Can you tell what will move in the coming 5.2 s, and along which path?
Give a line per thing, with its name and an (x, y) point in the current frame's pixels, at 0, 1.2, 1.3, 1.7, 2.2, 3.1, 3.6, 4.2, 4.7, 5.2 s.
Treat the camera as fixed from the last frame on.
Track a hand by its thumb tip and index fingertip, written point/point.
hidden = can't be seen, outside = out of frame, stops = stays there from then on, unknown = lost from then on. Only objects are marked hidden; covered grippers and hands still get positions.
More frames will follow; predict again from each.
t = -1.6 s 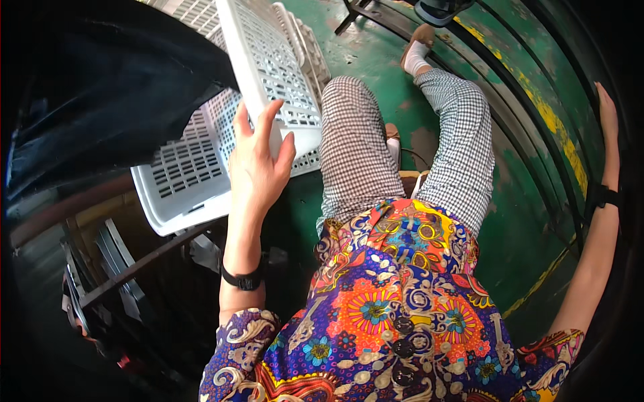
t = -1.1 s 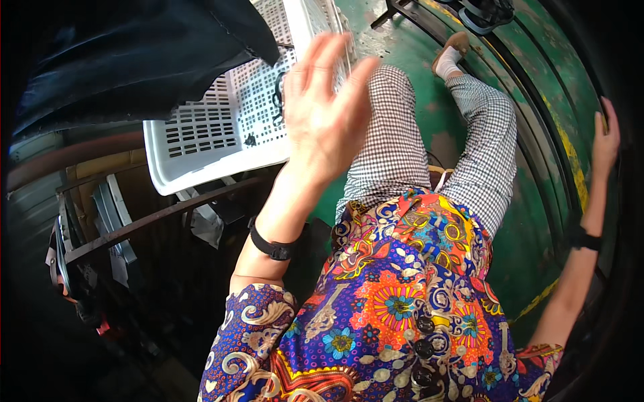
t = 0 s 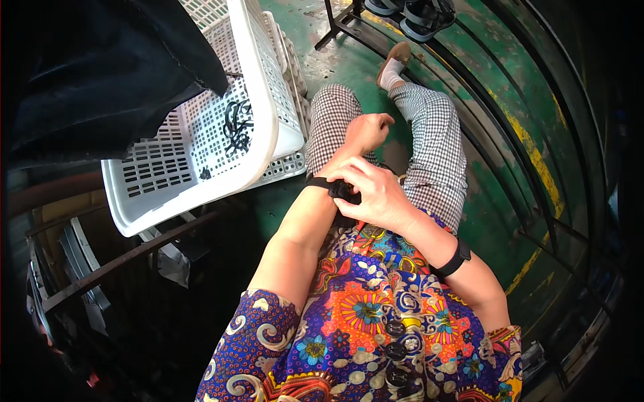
left hand: (385, 127)/(390, 122) (384, 116)/(391, 111) (383, 113)/(390, 108) (382, 109)/(388, 102) (388, 110)/(393, 102) (401, 117)/(409, 113) unknown
right hand: (340, 200)/(336, 180) (339, 195)/(331, 187) (338, 195)/(331, 187) (336, 194)/(326, 185) (336, 193)/(333, 185) (341, 200)/(335, 193) (342, 204)/(330, 196) stops

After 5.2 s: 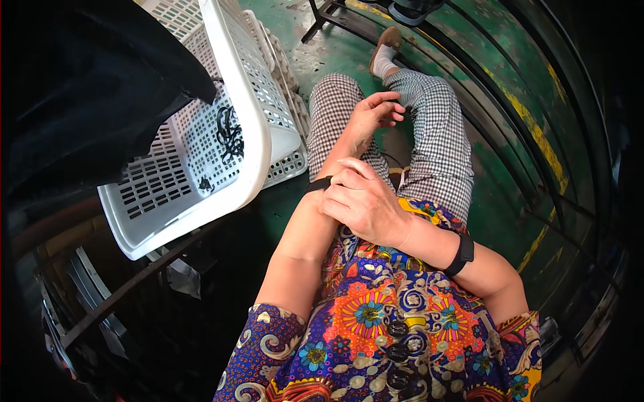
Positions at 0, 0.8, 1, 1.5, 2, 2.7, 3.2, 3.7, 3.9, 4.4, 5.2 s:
left hand: (392, 104)/(398, 96) (383, 103)/(390, 95) (383, 102)/(389, 95) (384, 103)/(390, 95) (389, 105)/(395, 98) (389, 138)/(398, 133) (387, 129)/(394, 123) (344, 146)/(348, 133) (341, 138)/(346, 130) (343, 131)/(348, 124) (345, 131)/(347, 125)
right hand: (336, 210)/(333, 204) (324, 207)/(324, 203) (323, 207)/(322, 203) (326, 206)/(325, 201) (331, 197)/(343, 176) (332, 211)/(343, 193) (334, 215)/(336, 199) (571, 70)/(571, 66) (571, 75)/(568, 79) (569, 78)/(566, 86) (574, 85)/(569, 86)

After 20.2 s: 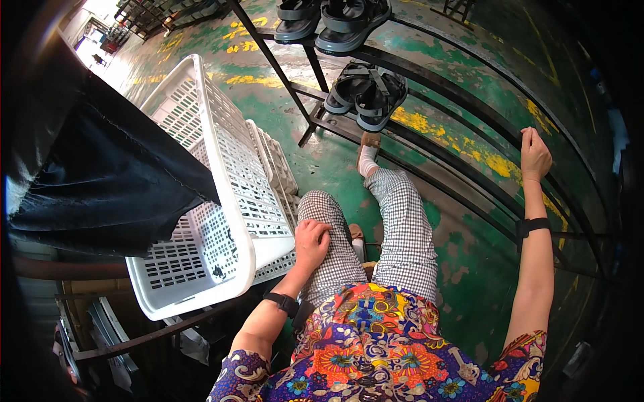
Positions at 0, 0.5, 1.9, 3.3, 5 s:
black strap sandal: hidden hidden hidden (176, 232) (208, 248)
right hand: (529, 128)/(526, 131) (528, 128)/(526, 132) (527, 128)/(526, 132) (527, 124)/(526, 122) (559, 142)/(558, 134)

